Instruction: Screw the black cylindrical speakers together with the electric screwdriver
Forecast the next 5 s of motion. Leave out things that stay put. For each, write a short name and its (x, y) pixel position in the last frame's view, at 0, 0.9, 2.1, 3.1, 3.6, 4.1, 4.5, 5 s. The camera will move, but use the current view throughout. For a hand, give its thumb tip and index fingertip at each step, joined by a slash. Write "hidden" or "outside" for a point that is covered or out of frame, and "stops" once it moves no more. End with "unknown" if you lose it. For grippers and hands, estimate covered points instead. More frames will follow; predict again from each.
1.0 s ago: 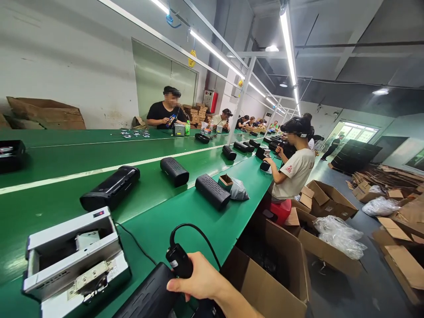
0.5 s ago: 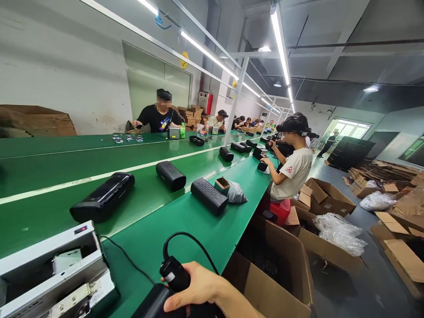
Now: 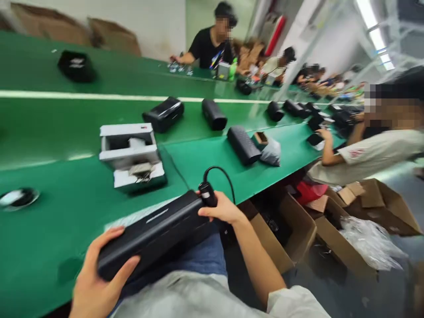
black cylindrical speaker: (158, 237) (157, 243) (154, 238) (150, 238) (157, 229) (140, 234) (154, 235) (152, 236)
black corded electric screwdriver: (209, 198) (209, 205) (78, 123) hidden hidden hidden hidden (74, 101)
right hand: (194, 218)/(194, 204) (196, 223)/(193, 202) outside/(73, 116) unknown

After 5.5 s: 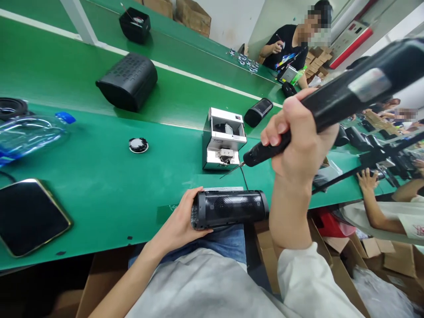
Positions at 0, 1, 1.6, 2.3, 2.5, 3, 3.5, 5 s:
black corded electric screwdriver: (318, 110) (336, 123) (343, 93) (322, 97) (305, 95) (318, 96) (317, 106) hidden
right hand: (282, 94)/(290, 107) (277, 119)/(287, 125) (353, 68)/(361, 78) (278, 79)/(280, 102) (272, 78)/(273, 101) (278, 84)/(281, 106) (277, 93)/(282, 112) unknown

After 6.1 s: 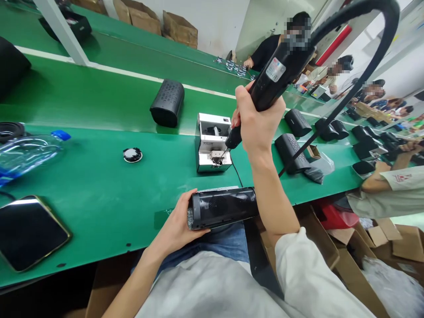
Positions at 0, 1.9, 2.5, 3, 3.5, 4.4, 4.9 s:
black corded electric screwdriver: (266, 90) (298, 142) (266, 98) (304, 106) (365, 141) (318, 148) (320, 127)
left hand: (206, 225)/(198, 190) (212, 217)/(202, 187) (205, 225)/(197, 191) (205, 224)/(197, 191) (206, 222)/(197, 190) (206, 221)/(196, 190) (206, 224)/(198, 191)
right hand: (237, 76)/(241, 97) (266, 151)/(271, 145) (237, 85)/(244, 101) (269, 96)/(277, 108) (330, 129)/(341, 132) (287, 149)/(293, 153) (299, 106)/(313, 114)

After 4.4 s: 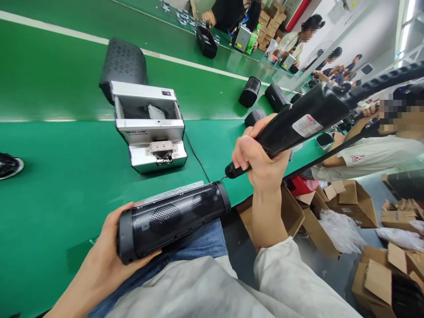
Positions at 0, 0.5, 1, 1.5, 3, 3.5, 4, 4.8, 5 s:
black cylindrical speaker: (174, 221) (181, 218) (180, 219) (178, 220) (175, 220) (183, 218) stops
black corded electric screwdriver: (284, 131) hidden outside hidden hidden hidden hidden hidden hidden
left hand: (157, 240)/(136, 202) (158, 243)/(138, 205) (159, 244)/(138, 205) (163, 246)/(125, 202) (163, 244)/(125, 205) (162, 240)/(122, 207) (161, 240)/(124, 205) (163, 240)/(126, 203) (163, 240)/(127, 201)

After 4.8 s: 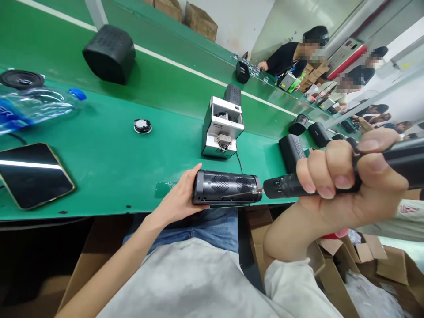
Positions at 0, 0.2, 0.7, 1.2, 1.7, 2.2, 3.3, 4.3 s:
black corded electric screwdriver: (348, 175) (331, 178) (331, 177) (360, 100) (286, 77) (326, 156) hidden (285, 77)
right hand: (358, 158)/(372, 153) (345, 167)/(355, 166) (368, 172)/(374, 168) (347, 59)/(349, 71) (260, 61)/(263, 82) (347, 91)/(377, 111) unknown

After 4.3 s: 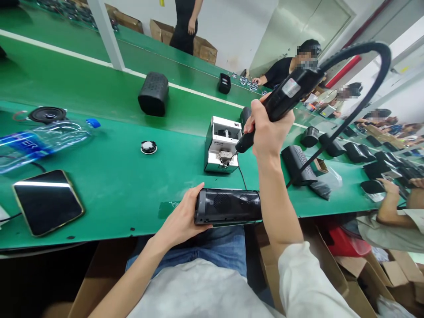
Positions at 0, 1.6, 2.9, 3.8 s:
black corded electric screwdriver: (278, 103) (337, 213) (284, 103) outside
right hand: (260, 94)/(259, 107) (297, 206)/(300, 205) (258, 89)/(261, 106) (391, 167)/(421, 173)

